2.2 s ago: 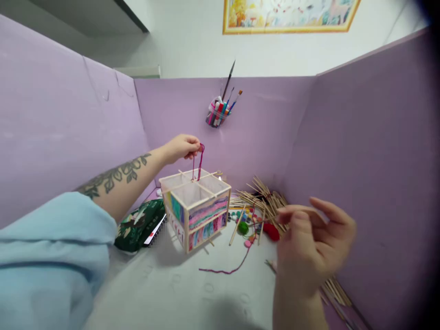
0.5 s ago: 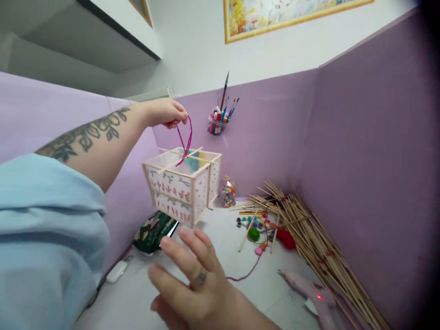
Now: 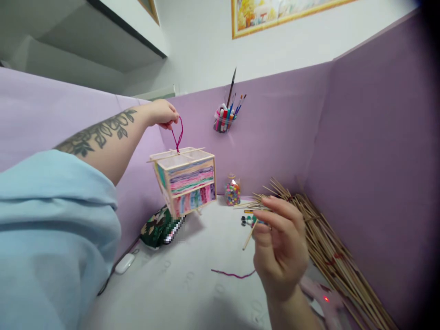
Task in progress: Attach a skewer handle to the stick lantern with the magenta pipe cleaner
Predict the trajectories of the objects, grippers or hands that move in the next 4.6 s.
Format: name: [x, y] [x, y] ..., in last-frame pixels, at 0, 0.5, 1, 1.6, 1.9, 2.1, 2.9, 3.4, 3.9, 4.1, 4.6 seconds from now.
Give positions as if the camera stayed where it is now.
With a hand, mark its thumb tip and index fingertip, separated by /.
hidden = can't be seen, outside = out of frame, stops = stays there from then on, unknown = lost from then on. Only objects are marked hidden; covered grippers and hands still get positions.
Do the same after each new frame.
decorated stick lantern: [184, 182] [185, 183] [192, 184] [194, 197] [193, 208] [193, 205] [211, 209] [204, 202] stops
magenta pipe cleaner loop: [179, 136] [178, 137] [182, 138] [191, 156] [197, 163] [194, 157] [199, 179] [189, 206] [193, 209] [190, 202] [186, 199]
left hand: [178, 123]/[180, 123] [181, 125]/[182, 124] [184, 128]/[186, 127] [193, 146]/[193, 146] [199, 151]/[199, 152] [199, 145]/[200, 146] [197, 172]/[196, 174] [183, 232]/[187, 236] [187, 218]/[193, 214] stops
right hand: [259, 227]/[254, 217] [271, 222]/[280, 210] [273, 222]/[282, 210] [276, 220]/[285, 209] [276, 217]/[288, 207] [275, 216]/[284, 205] [253, 207]/[254, 199] [188, 241]/[188, 247] [208, 257]/[207, 260] [212, 261]/[210, 250] [206, 264]/[207, 239]

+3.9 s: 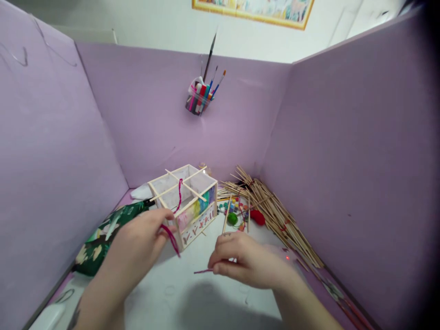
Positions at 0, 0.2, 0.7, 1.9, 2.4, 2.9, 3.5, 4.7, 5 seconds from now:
magenta pipe cleaner loop: [175, 212] [167, 203] [162, 201] [186, 212] [185, 219] [182, 215] [184, 216] [192, 206] [189, 205]
wooden skewer handle: hidden hidden hidden hidden hidden hidden [246, 187] [208, 211] [209, 218]
left hand: [168, 227]/[175, 218] [169, 219]/[173, 213] [170, 223]/[173, 215] [198, 236]/[202, 240] [194, 249]/[195, 252] [193, 242]/[193, 246] [196, 243]/[197, 243] [215, 229]/[222, 233] [220, 233]/[209, 249]
right hand: [211, 271]/[207, 273] [213, 273]/[204, 258] [208, 281]/[199, 246] [204, 251]/[206, 257] [262, 198]/[258, 200] [258, 197]/[260, 197] [259, 197]/[254, 200] [230, 256]/[219, 257] [230, 236]/[218, 228]

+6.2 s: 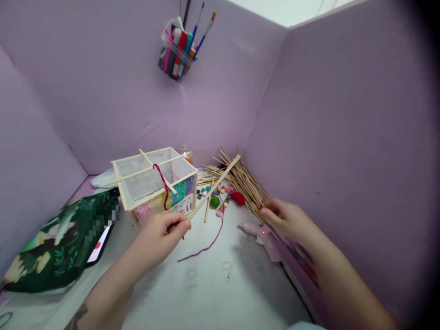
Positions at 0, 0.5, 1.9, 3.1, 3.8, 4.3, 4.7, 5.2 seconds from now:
pink hot glue gun: [262, 237] [260, 234] [275, 186] [266, 188] [256, 194] [248, 199] [244, 203] [234, 208]
left hand: [192, 222]/[187, 237] [191, 224]/[186, 238] [185, 215]/[184, 219] [185, 215]/[184, 218] [183, 214]/[181, 219] [181, 212]/[180, 218] [180, 213]/[179, 219] [183, 216]/[184, 224]
right hand: [263, 212]/[265, 213] [266, 248]/[270, 241] [257, 198]/[257, 194] [251, 199]/[255, 204] [245, 204]/[240, 199] [240, 208]/[240, 210] [237, 212]/[242, 217] [233, 219]/[233, 217]

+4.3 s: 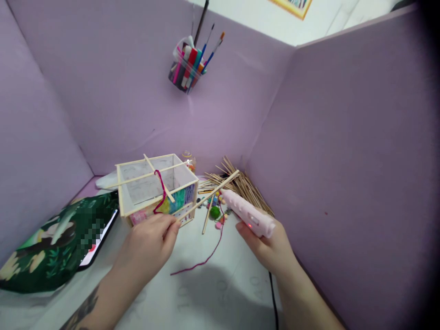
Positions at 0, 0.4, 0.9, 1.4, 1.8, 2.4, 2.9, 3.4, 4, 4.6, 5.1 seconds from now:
magenta pipe cleaner loop: [164, 194] [164, 195] [164, 196] [163, 194] [164, 196] [164, 199] [165, 197] [173, 203] [167, 197] stops
wooden skewer handle: [208, 197] [207, 198] [208, 199] [202, 194] [207, 197] [223, 202] [219, 200] [230, 210] stops
pink hot glue gun: [248, 214] [244, 218] [234, 222] [262, 210] [263, 250] [255, 243] stops
left hand: [177, 222]/[176, 228] [177, 222]/[176, 229] [179, 226]/[180, 234] [180, 224]/[176, 237] [183, 226]/[180, 238] [188, 233]/[189, 238] [191, 230]/[193, 236] [200, 239]/[197, 252] [190, 229]/[193, 227] stops
right hand: [239, 223]/[239, 225] [236, 227]/[241, 233] [231, 234]/[231, 232] [265, 220]/[260, 214] [267, 248]/[271, 252] [268, 223]/[268, 228] [271, 204]/[279, 187] [269, 196]/[269, 186] [261, 199]/[269, 191] stops

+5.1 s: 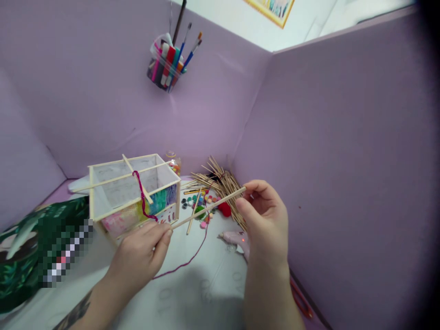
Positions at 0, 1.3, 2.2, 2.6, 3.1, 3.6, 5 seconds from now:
wooden skewer handle: [207, 208] [205, 204] [193, 198] [188, 189] [171, 189] [166, 194] [185, 195]
left hand: [169, 233]/[171, 232] [169, 234]/[171, 233] [165, 227]/[168, 232] [164, 226]/[166, 229] [163, 223]/[163, 236] [160, 227]/[159, 242] [170, 229]/[169, 244]
right hand: [237, 198]/[245, 190] [222, 199]/[236, 179] [223, 199]/[237, 176] [259, 204]/[262, 190] [246, 190]/[243, 195] [234, 193]/[230, 194] [215, 196]/[223, 192]

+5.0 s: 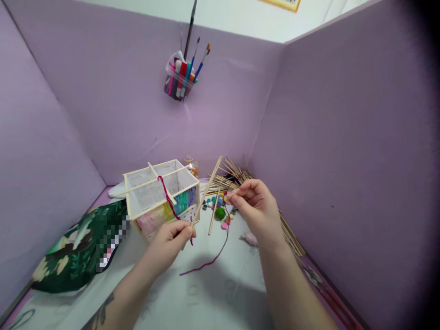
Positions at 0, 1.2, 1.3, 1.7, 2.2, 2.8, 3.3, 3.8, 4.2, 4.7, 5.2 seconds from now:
right hand: [234, 195]/[242, 192] [239, 194]/[253, 183] [239, 194]/[253, 183] [247, 195]/[253, 186] [263, 197]/[257, 182] [267, 194]/[260, 185] [264, 203]/[260, 188] [270, 199]/[262, 188] [268, 202]/[263, 191] [261, 197]/[263, 184] [249, 188]/[254, 183]

